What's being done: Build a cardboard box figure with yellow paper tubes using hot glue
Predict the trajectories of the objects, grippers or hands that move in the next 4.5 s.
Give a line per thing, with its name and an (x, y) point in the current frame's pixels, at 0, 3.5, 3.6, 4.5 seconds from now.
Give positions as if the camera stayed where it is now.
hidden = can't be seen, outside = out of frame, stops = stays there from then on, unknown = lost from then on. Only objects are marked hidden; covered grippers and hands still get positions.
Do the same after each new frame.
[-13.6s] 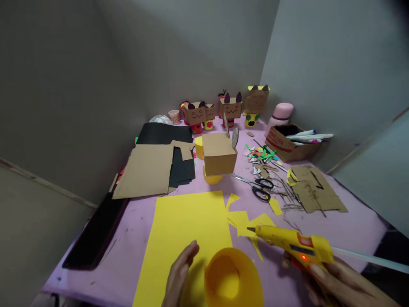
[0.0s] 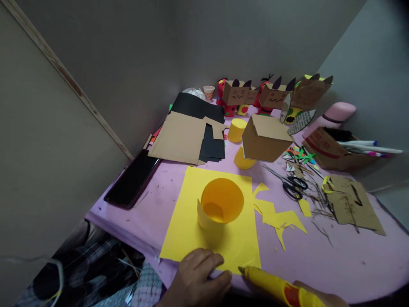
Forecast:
yellow hot glue gun: hidden (351, 202) (360, 208) (360, 208)
wide yellow paper tube: (220, 205) (220, 205) (220, 205) (239, 215)

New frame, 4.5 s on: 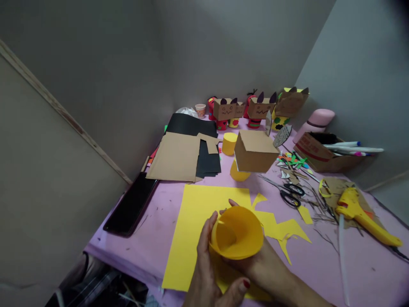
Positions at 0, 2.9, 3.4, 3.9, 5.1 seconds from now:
wide yellow paper tube: (236, 234) hidden (275, 271) (275, 271) hidden

